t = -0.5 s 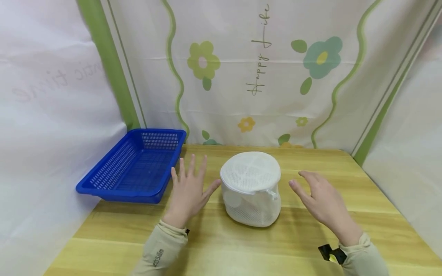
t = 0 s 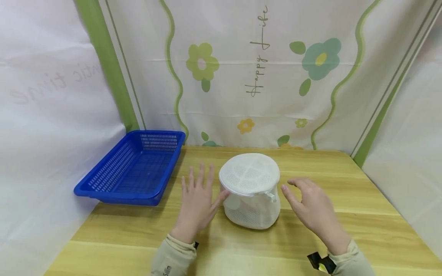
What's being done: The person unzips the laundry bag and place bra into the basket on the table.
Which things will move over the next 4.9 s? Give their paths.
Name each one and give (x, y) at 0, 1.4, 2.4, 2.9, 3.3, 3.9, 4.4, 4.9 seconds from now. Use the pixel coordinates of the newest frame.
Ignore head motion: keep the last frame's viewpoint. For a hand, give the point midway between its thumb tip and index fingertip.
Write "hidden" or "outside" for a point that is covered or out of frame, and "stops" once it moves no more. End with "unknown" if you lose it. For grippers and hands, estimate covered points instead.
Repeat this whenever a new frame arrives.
left hand: (220, 179) (246, 192) (243, 192) (242, 192) (244, 193) stops
right hand: (286, 187) (260, 197) (257, 205) (256, 204) (260, 200) (260, 204) stops

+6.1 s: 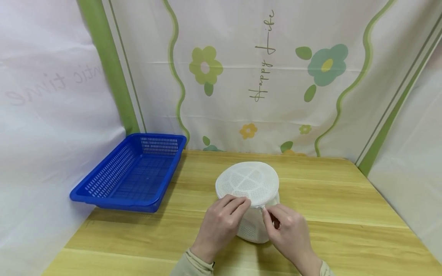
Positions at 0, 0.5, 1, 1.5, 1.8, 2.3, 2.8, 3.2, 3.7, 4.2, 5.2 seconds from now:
right hand: (265, 216) (256, 219) (256, 219) (255, 218) (256, 219) (257, 219) (261, 215) (255, 219) (256, 221) (257, 220) (259, 220)

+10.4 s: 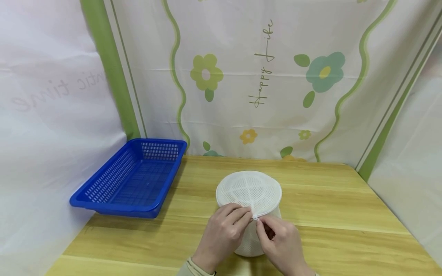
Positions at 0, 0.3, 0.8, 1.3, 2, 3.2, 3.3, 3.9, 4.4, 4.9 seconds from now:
right hand: (258, 228) (259, 227) (260, 227) (261, 226) (266, 224) (263, 227) (262, 227) (259, 230) (262, 228) (265, 225)

